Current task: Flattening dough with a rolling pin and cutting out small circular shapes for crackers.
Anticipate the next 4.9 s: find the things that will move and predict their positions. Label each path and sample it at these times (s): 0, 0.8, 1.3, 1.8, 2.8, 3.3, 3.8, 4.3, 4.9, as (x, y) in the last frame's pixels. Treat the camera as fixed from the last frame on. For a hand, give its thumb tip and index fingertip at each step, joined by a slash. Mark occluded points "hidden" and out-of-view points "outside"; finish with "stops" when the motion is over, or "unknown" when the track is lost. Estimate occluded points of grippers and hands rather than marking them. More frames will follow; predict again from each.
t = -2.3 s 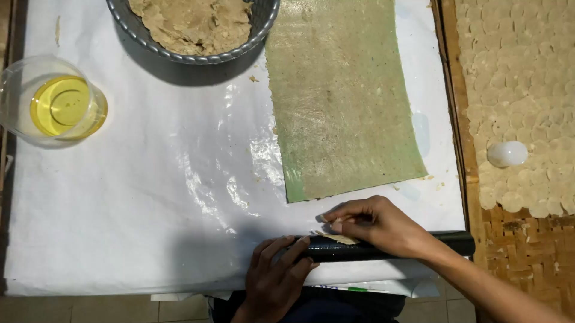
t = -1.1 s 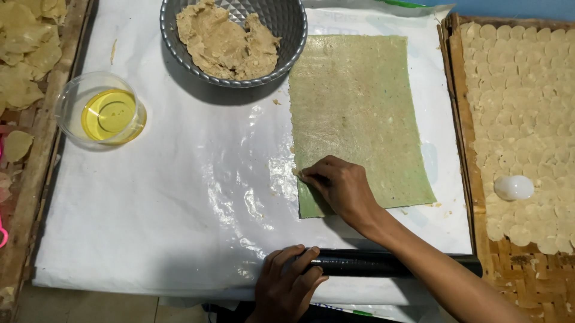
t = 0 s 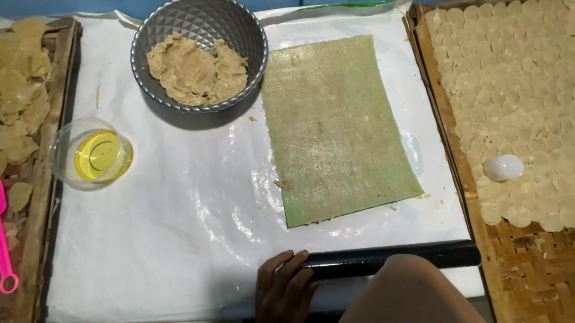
black rolling pin: (377, 258) (375, 272) (377, 274) (375, 279) (304, 177) (316, 195) (319, 204) (324, 214) (319, 184)
left hand: (322, 280)/(312, 269) (335, 283)/(329, 259) (337, 280)/(334, 260) (326, 276)/(324, 259) (276, 194)/(255, 154) (292, 235)/(265, 193) (306, 259)/(270, 211) (280, 241)/(273, 212) (289, 182)/(264, 152)

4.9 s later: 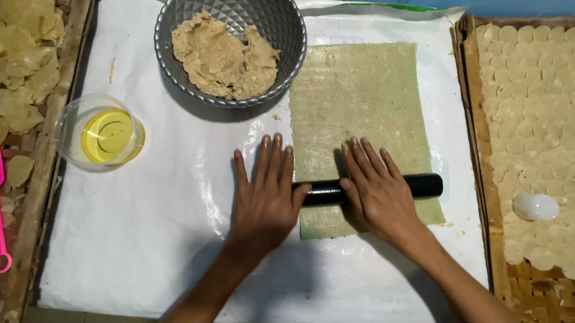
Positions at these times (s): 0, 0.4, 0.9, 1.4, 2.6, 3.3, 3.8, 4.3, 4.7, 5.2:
black rolling pin: (341, 191) (346, 214) (344, 165) (347, 203) (340, 198) (347, 199) (349, 191) (354, 193) (353, 199) (355, 209)
left hand: (309, 185)/(286, 149) (314, 234)/(290, 193) (305, 149)/(280, 119) (310, 239)/(290, 195) (298, 215)/(288, 186) (300, 215)/(289, 186) (299, 202)/(299, 180) (298, 211)/(299, 187) (295, 218)/(301, 189) (289, 223)/(296, 196)
right hand: (343, 182)/(347, 146) (348, 226)/(354, 185) (339, 128)/(350, 98) (345, 211)/(354, 171) (250, 42)/(255, 48) (262, 37)/(253, 7) (324, 215)/(322, 211) (325, 243)/(311, 213) (324, 248)/(311, 217) (343, 251)/(331, 224)

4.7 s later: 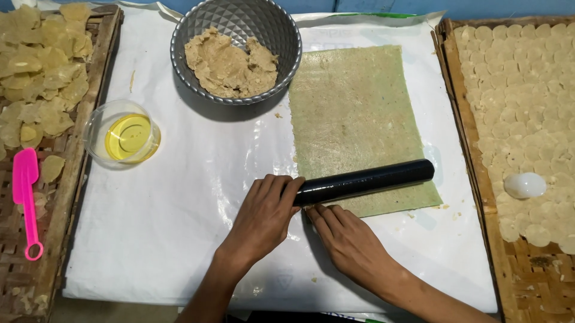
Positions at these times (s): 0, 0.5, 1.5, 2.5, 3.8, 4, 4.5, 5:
black rolling pin: (349, 185) (351, 194) (340, 191) (337, 196) (347, 259) (349, 258) (350, 254) (351, 240)
left hand: (296, 206)/(300, 178) (291, 209)/(296, 184) (315, 203)/(288, 160) (305, 202)/(282, 157) (297, 274)/(285, 252) (297, 274)/(287, 252) (305, 273)/(291, 246) (310, 259)/(301, 231)
right hand: (325, 233)/(311, 205) (342, 233)/(329, 208) (335, 171)/(340, 139) (343, 177)/(362, 139) (341, 265)/(342, 236) (315, 272)/(306, 246) (308, 198)/(304, 187) (335, 205)/(331, 182)

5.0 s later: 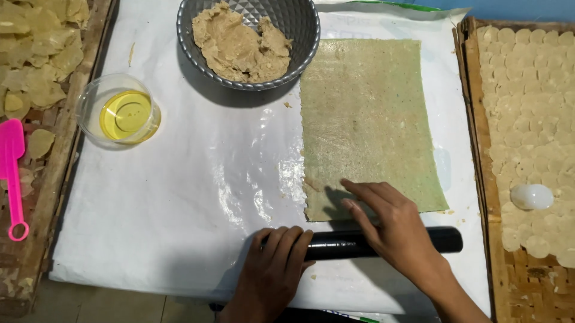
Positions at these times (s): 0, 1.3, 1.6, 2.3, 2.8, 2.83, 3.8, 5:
black rolling pin: (359, 243) (336, 183) (330, 154) (331, 180) (297, 152) (296, 152) (219, 177) (213, 174)
left hand: (315, 259)/(308, 230) (304, 224)/(284, 187) (293, 184)/(282, 152) (305, 235)/(291, 213) (279, 211)/(246, 182) (276, 208)/(245, 180) (216, 263)/(201, 242) (218, 259)/(200, 243)
right hand: (346, 205)/(343, 181) (323, 171)/(331, 134) (314, 104)/(326, 74) (316, 185)/(307, 153) (243, 142)/(235, 123) (240, 140)/(233, 122) (286, 194)/(302, 158) (286, 213)/(291, 182)

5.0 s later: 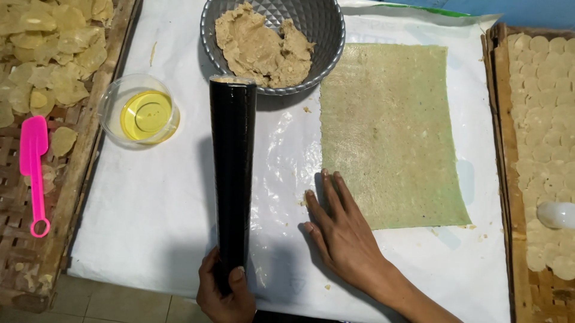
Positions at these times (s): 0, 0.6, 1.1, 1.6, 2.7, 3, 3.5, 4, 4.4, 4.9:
black rolling pin: (233, 182) (235, 181) (240, 182) (243, 179) (223, 142) (234, 139) stops
green sheet with flattened dough: (389, 135) (389, 135) (389, 135) (389, 135) (389, 135) (389, 135) (389, 135) (389, 135) (393, 128) (410, 196)
small white round cutter cup: (558, 215) (558, 215) (558, 215) (558, 215) (558, 215) (558, 215) (558, 215) (560, 190) (382, 29) (366, 109)
left hand: (235, 268)/(217, 251) (238, 267)/(218, 250) (240, 265)/(221, 249) (241, 265)/(222, 246) (257, 214)/(216, 195) (298, 225)/(260, 200) (331, 212)/(297, 179) (325, 229)/(307, 199) (321, 232)/(306, 207) (319, 186)/(313, 156)
right hand: (305, 225)/(310, 193) (341, 234)/(337, 201) (310, 250)/(319, 220) (308, 230)/(315, 215) (302, 63)/(302, 59) (319, 60)/(314, 58) (383, 112)/(398, 70) (556, 187)/(572, 179) (387, 25)/(379, 21) (369, 102)/(365, 106)

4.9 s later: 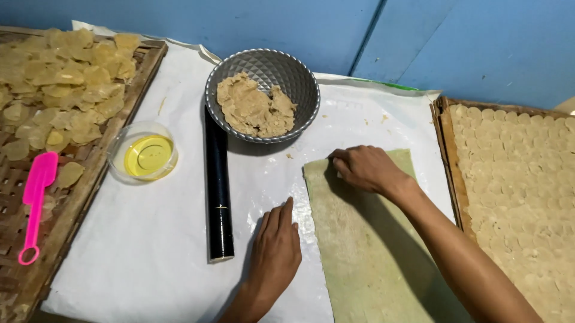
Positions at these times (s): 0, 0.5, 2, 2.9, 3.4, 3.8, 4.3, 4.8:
small white round cutter cup: (336, 161) (326, 183) (351, 183) (333, 182) (333, 183) (366, 182) (353, 177) (351, 176)
left hand: (294, 228)/(289, 200) (294, 201)/(304, 176) (292, 196)/(305, 173) (290, 195)/(305, 179) (290, 198)/(305, 182) (292, 199)/(307, 184) (292, 199)/(307, 184) (290, 204)/(305, 183)
right hand: (338, 156)/(336, 159) (323, 196)/(325, 170) (347, 190)/(353, 173) (329, 189)/(339, 174) (330, 190)/(338, 175) (360, 191)/(364, 172) (347, 182)/(358, 174) (342, 181)/(357, 177)

